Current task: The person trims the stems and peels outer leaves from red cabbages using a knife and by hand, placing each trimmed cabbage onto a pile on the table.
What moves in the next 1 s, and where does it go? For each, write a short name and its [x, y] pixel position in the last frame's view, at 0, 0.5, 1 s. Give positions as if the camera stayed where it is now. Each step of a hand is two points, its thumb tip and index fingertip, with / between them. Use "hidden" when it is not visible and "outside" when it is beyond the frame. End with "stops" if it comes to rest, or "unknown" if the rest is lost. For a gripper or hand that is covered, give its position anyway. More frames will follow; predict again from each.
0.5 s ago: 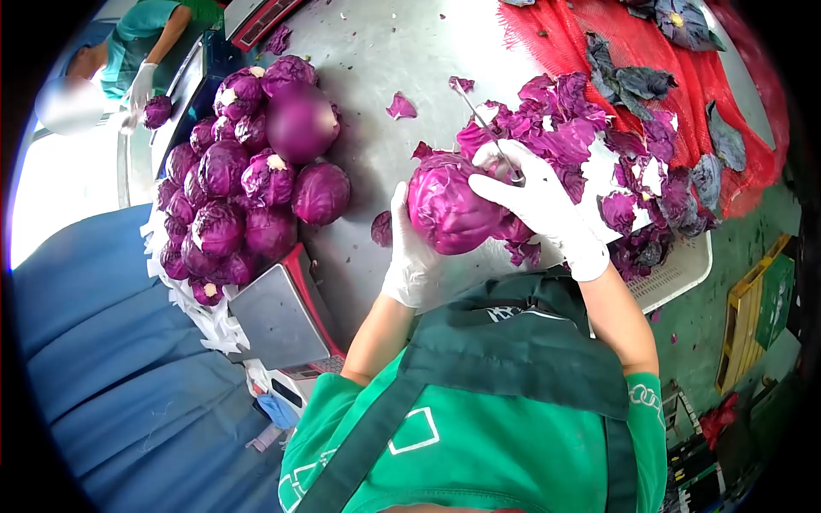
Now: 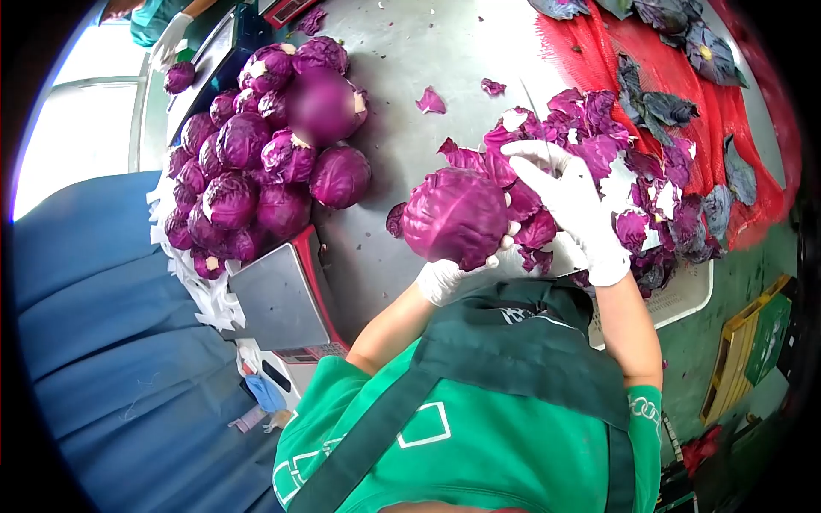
trimmed red cabbage: [455, 217] [361, 159] [185, 141]
small knife: [539, 130] [457, 195] [465, 201]
left hand: [459, 202]/[498, 198] [319, 174]/[367, 136] [175, 135]/[167, 150]
right hand: [514, 163]/[505, 151] [473, 229]/[480, 176] [484, 222]/[477, 181]

